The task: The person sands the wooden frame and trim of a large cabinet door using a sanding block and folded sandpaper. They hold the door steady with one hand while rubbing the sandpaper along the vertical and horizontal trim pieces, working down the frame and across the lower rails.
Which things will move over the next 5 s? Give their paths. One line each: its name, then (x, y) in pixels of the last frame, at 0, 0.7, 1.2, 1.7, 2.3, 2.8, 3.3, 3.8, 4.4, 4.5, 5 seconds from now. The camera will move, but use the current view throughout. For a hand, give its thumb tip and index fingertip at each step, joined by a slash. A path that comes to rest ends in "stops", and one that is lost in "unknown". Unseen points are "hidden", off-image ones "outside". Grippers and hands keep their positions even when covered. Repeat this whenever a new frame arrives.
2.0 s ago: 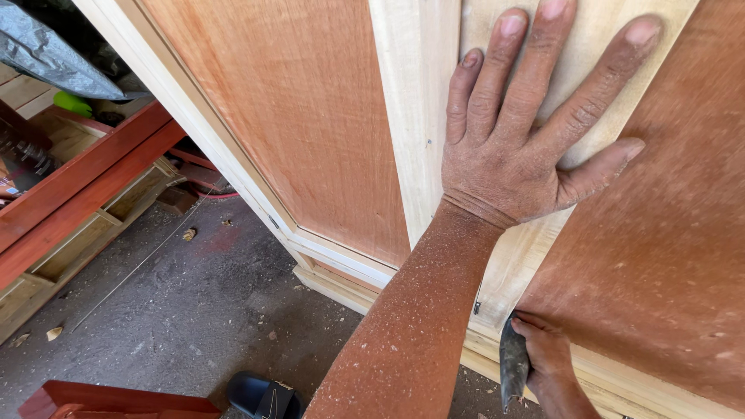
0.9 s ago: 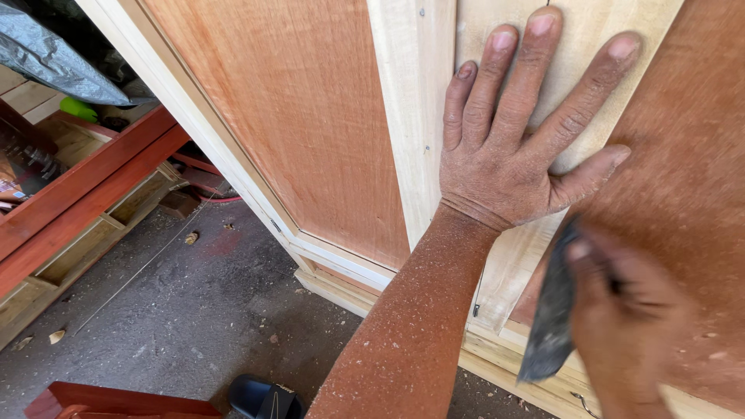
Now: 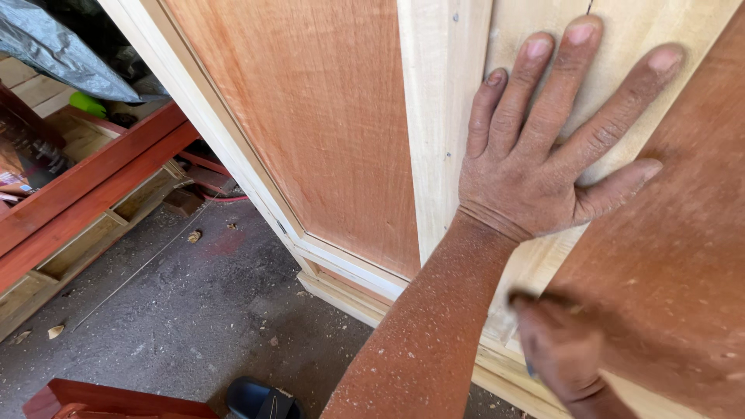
gray and yellow sandpaper sheet: (520, 305) (539, 317) (549, 286) (612, 188) (627, 164) (634, 159) (594, 205) (591, 209) (624, 164) (665, 98) outside
left hand: (664, 162)/(657, 79) (611, 158)/(640, 91) (596, 162)/(621, 101) (570, 156)/(610, 109) (568, 160)/(610, 114) (567, 163)/(604, 118) (562, 167)/(597, 120) (561, 172)/(578, 117) (566, 175)/(583, 121) (564, 176)/(583, 121) (556, 175)/(578, 120)
right hand: (524, 310)/(521, 298) (518, 317)/(512, 306) (565, 266)/(571, 258) (661, 160)/(672, 166) (681, 139)/(688, 145) (691, 96)/(714, 113) (645, 133)/(659, 146) (631, 140)/(630, 134) (679, 87)/(686, 67) outside outside

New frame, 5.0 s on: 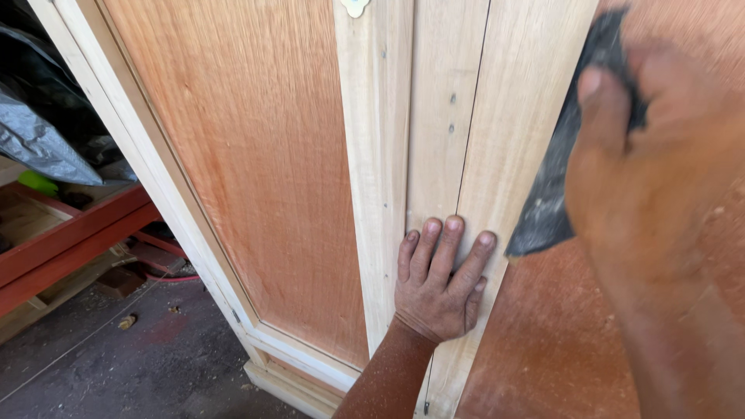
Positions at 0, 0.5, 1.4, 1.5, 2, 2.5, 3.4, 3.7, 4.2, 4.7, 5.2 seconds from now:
gray and yellow sandpaper sheet: (561, 151) (482, 364) (463, 407) (463, 402) (462, 408) outside outside outside outside outside outside
left hand: (478, 274)/(488, 233) (474, 261)/(490, 223) (481, 257)/(492, 213) (499, 266)/(492, 212) (517, 277)/(495, 215) (527, 273)/(501, 212) stops
right hand: (603, 81)/(612, 80) (496, 328)/(503, 330) (483, 371)/(489, 365) (481, 373)/(488, 367) (482, 374)/(484, 373) (466, 409)/(467, 402) (470, 411)/(467, 404) (472, 407)/(471, 397) outside outside outside

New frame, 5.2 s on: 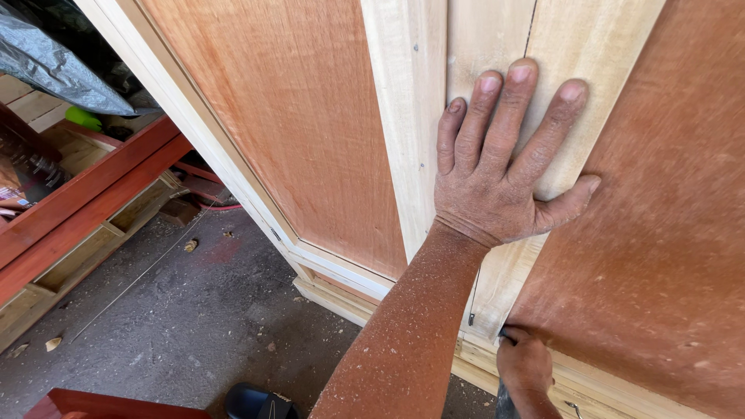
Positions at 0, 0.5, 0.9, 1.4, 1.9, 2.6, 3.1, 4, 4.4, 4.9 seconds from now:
left hand: (602, 174)/(574, 96) (606, 169)/(581, 93) (608, 172)/(581, 95) (605, 166)/(577, 91) (618, 166)/(592, 96) (593, 197)/(579, 136) (591, 197)/(574, 136) (599, 200)/(583, 136) (600, 197)/(582, 135) (591, 203)/(580, 136)
right hand: (504, 338)/(502, 330) (512, 337)/(516, 337) (510, 330)/(512, 320) (505, 337)/(506, 330) (515, 328)/(511, 322) (510, 337)/(512, 329) (525, 333)/(530, 330) (513, 334)/(513, 326) (511, 340)/(513, 332) (511, 344)/(514, 332)

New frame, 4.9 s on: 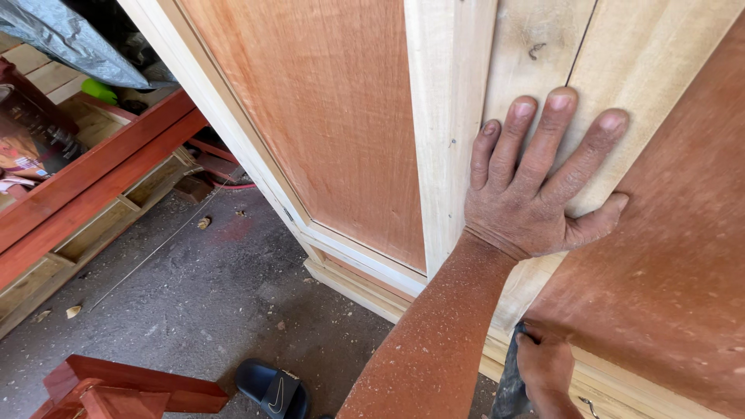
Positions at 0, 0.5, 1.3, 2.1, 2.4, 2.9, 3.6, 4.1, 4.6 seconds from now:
gray and yellow sandpaper sheet: (510, 375) (526, 338) (517, 354) (522, 336) (515, 359) (505, 360) (497, 360) (504, 362) (521, 352)
left hand: (624, 194)/(620, 120) (620, 193)/(613, 122) (626, 198)/(622, 121) (636, 191)/(623, 118) (627, 195)/(617, 123) (623, 191)/(610, 123) (607, 196)/(601, 125) stops
right hand: (521, 335)/(525, 323) (554, 295)/(556, 294) (537, 307)/(536, 304) (553, 297)/(553, 294) (533, 310)/(534, 309) (529, 319)/(525, 314) (516, 333)/(522, 325) (521, 315)/(523, 305) (531, 311)/(528, 306)

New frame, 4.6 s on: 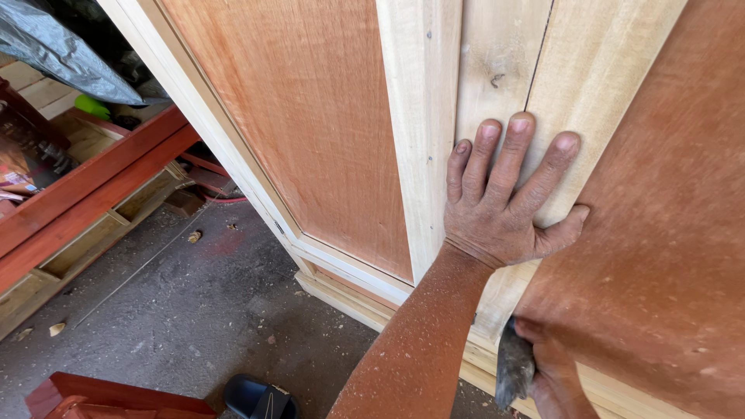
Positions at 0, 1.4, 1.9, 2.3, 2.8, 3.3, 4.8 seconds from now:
gray and yellow sandpaper sheet: (512, 363) (562, 278) (620, 254) (614, 195) (575, 215) (503, 96) (523, 154)
left hand: (582, 206)/(573, 141) (524, 228)/(535, 194) (598, 232)/(599, 205) (605, 169)/(626, 150) (590, 249)/(576, 178) (579, 134)/(563, 54) (589, 184)/(577, 121)
right hand: (520, 322)/(518, 317) (571, 227)/(576, 218) (685, 173)/(686, 158) (700, 105)/(711, 110) outside (734, 64)/(727, 29) (690, 73)/(691, 35)

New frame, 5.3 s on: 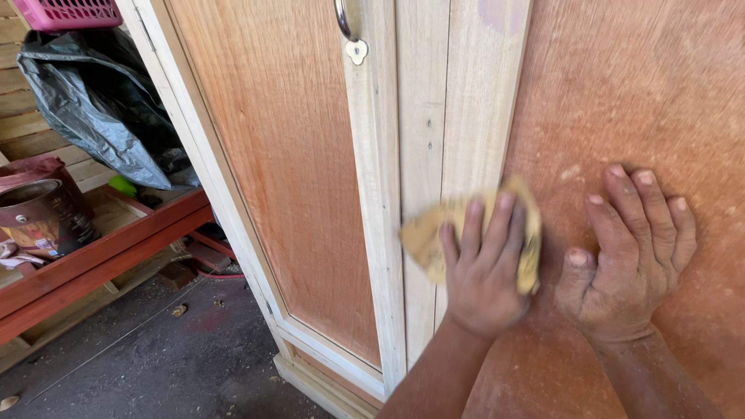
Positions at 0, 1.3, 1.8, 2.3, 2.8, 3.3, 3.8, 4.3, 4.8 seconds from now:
gray and yellow sandpaper sheet: (475, 236) (447, 196) (456, 275) (449, 344) (443, 347) (439, 352) outside outside outside
left hand: (526, 251)/(515, 200) (498, 230)/(463, 185) (518, 270)/(463, 243) (483, 341)/(440, 326) (486, 369)/(452, 345) (489, 376)/(453, 351) outside outside outside
right hand: (583, 240)/(593, 200) (586, 229)/(589, 204) (606, 212)/(599, 194) (500, 270)/(510, 221) (513, 276)/(509, 246) (512, 315)/(512, 277) (522, 314)/(519, 279) (523, 315)/(520, 279) (507, 318)/(503, 280)

